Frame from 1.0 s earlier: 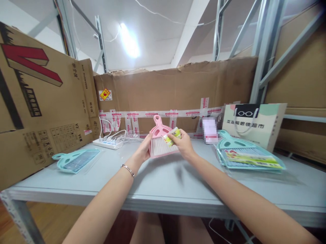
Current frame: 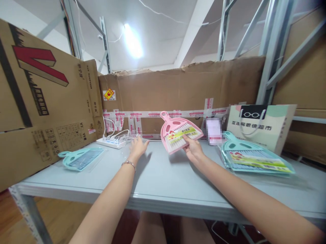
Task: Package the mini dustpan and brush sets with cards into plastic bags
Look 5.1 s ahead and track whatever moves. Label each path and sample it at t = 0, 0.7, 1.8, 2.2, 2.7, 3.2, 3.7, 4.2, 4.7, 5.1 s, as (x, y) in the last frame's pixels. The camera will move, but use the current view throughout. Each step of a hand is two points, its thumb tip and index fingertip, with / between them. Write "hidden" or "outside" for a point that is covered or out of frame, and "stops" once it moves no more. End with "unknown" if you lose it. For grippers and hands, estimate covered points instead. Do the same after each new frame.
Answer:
pink dustpan: (178, 134) (173, 145) (172, 140) (173, 135) (168, 140) (168, 148) (163, 141) (165, 140) (164, 138) (169, 135)
pink brush with white bristles: (176, 129) (169, 143) (169, 136) (170, 131) (167, 135) (167, 144) (162, 138) (164, 137) (163, 136) (169, 133)
colorful product card: (182, 134) (179, 138) (177, 137) (179, 136) (169, 140) (168, 147) (165, 141) (167, 140) (168, 138) (170, 136)
clear plastic bag: (133, 146) (139, 149) (157, 129) (156, 127) (164, 131) (167, 146) (164, 141) (165, 142) (166, 141) (169, 137)
left hand: (150, 140)/(145, 137) (148, 154)/(146, 151) (164, 142)/(167, 144) (162, 132)/(161, 133) (163, 141)/(158, 134) (161, 145)/(160, 145) (158, 142)/(156, 143) (157, 139)/(150, 132) (167, 151)/(170, 149) (158, 146)/(159, 146)
right hand: (181, 135)/(185, 133) (179, 142)/(179, 138) (176, 139)/(177, 136) (177, 137)/(180, 135) unknown

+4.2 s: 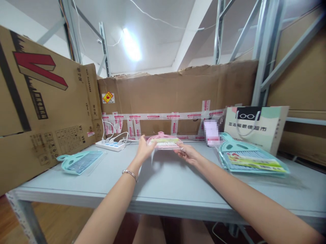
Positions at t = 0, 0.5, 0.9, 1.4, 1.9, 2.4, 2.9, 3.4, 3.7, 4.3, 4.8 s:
pink dustpan: (164, 142) (163, 141) (168, 138) (169, 137) (172, 134) (162, 131) (166, 129) (163, 139) (162, 141) (163, 142) (187, 129)
pink brush with white bristles: (164, 140) (162, 138) (168, 135) (168, 134) (171, 132) (161, 129) (166, 126) (162, 135) (161, 137) (161, 139) (186, 127)
colorful product card: (166, 142) (168, 140) (169, 138) (171, 137) (173, 135) (163, 131) (167, 135) (163, 143) (163, 145) (170, 142) (169, 149)
clear plastic bag: (165, 144) (164, 143) (168, 140) (170, 139) (171, 136) (162, 133) (165, 132) (163, 141) (162, 145) (163, 143) (137, 148)
left hand: (156, 141)/(149, 135) (167, 153)/(170, 151) (158, 148)/(158, 148) (165, 146)/(162, 145) (162, 149)/(155, 130) (153, 135)/(150, 139) (153, 137)/(146, 134) (154, 136)/(153, 136) (154, 140)/(153, 138) (152, 135)/(154, 139) (133, 138)/(117, 134)
right hand: (176, 143)/(176, 145) (176, 144)/(175, 145) (182, 140)/(181, 140) (183, 139)/(184, 140) (187, 138)/(187, 138) (181, 136)/(175, 137) (173, 145)/(173, 144) (174, 150)/(171, 147) (169, 149)/(167, 146) (174, 145)/(174, 144) (195, 134)/(196, 134)

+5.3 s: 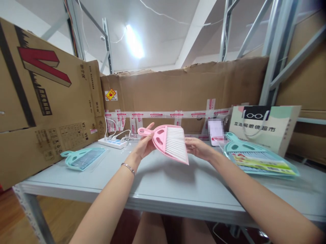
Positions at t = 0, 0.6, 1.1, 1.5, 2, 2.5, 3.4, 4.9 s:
pink dustpan: (169, 142) (159, 132) (154, 135) (169, 144) (147, 141) (146, 146) (147, 149) (147, 149)
pink brush with white bristles: (168, 141) (159, 129) (154, 132) (169, 140) (166, 146) (169, 153) stops
colorful product card: (171, 148) (171, 148) (195, 148) (207, 152) stops
teal dustpan: (254, 157) (254, 157) (254, 157) (254, 157) (254, 157) (254, 157) (192, 141) (178, 131)
teal brush with blue bristles: (249, 152) (249, 152) (249, 152) (249, 152) (249, 152) (249, 152) (189, 136) (176, 129)
colorful product card: (262, 163) (262, 163) (262, 163) (262, 163) (262, 163) (262, 163) (195, 145) (185, 129)
clear plastic bag: (258, 161) (258, 161) (258, 161) (258, 161) (258, 161) (258, 161) (195, 149) (126, 137)
left hand: (154, 131)/(156, 126) (148, 126)/(146, 122) (150, 127)/(147, 124) (168, 141)/(168, 133) (146, 139)/(142, 134) (139, 146)/(141, 141) (162, 133)/(162, 132) (155, 134)/(153, 136)
right hand: (181, 142)/(178, 139) (176, 143)/(173, 138) (200, 148)/(202, 149) (166, 143)/(164, 138) (173, 152)/(172, 155) (202, 133)/(197, 132) (201, 124)/(199, 124) (187, 133)/(198, 131)

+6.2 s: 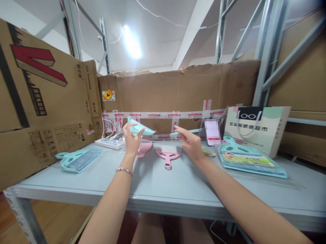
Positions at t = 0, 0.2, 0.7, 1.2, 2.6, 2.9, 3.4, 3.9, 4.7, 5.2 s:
teal dustpan: (142, 129) (141, 138) (142, 144) (146, 145) (129, 145) stops
teal brush with blue bristles: (187, 132) (166, 142) (164, 148) (162, 150) stops
teal dustpan: (247, 158) (247, 158) (247, 158) (239, 156) (163, 142) (151, 132) (157, 132) (159, 137) (163, 137) (176, 133)
teal brush with blue bristles: (242, 152) (242, 152) (242, 152) (235, 149) (161, 136) (149, 128) (154, 130) (156, 135) (162, 136) (175, 131)
colorful product card: (248, 160) (248, 160) (248, 160) (238, 158) (164, 146) (155, 133) (163, 135) (166, 142) (187, 156) (187, 156)
clear plastic bag: (251, 163) (251, 163) (251, 163) (243, 162) (165, 151) (152, 135) (156, 134) (155, 136) (155, 134) (124, 128)
left hand: (144, 130)/(139, 126) (143, 139)/(141, 134) (137, 154)/(139, 150) (141, 141)/(142, 138) (156, 133)/(153, 132) (141, 128)/(138, 134) (146, 128)/(142, 139) (144, 130)/(142, 133) (146, 129)/(143, 135) (120, 135)/(103, 133)
right hand: (178, 137)/(172, 132) (169, 145)/(164, 145) (167, 162)/(160, 157) (237, 147)/(247, 149) (172, 129)/(175, 128) (162, 139)/(165, 140) (168, 136)/(170, 136) (167, 141)/(167, 141) (172, 138)/(173, 136) (184, 136)/(185, 132)

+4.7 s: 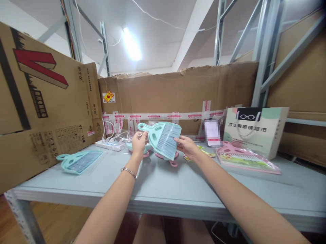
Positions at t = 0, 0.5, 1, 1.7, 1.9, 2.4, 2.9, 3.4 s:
teal dustpan: (164, 138) (177, 134) (170, 139) (170, 141) (162, 131) (166, 137) (167, 138) (168, 141)
teal brush with blue bristles: (162, 137) (176, 132) (169, 137) (170, 139) (162, 129) (167, 136) (168, 137) (171, 138)
clear plastic bag: (155, 135) (125, 130) (128, 137) stops
left hand: (146, 131)/(144, 136) (121, 136)/(104, 134) (155, 134)/(153, 128) (161, 137)/(156, 130) (147, 129)/(143, 126) (153, 131)/(148, 127) (159, 137)/(154, 129) (163, 140)/(158, 131)
right hand: (173, 139)/(173, 137) (185, 137)/(185, 133) (180, 135)/(179, 134) (170, 137)/(180, 131) (179, 132)/(185, 132) (175, 134)/(177, 133) (169, 138)/(176, 132) (168, 142)/(171, 126)

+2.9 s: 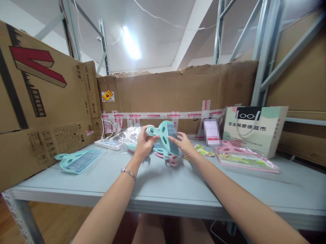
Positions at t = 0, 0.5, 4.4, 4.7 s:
teal dustpan: (167, 138) (168, 140) (162, 168) (163, 170)
teal brush with blue bristles: (168, 136) (171, 137) (180, 148) (180, 148)
left hand: (159, 136)/(154, 128) (163, 139)/(158, 130) (144, 113)/(149, 128) (145, 114)/(149, 130)
right hand: (169, 137)/(176, 131) (168, 141)/(171, 125) unknown

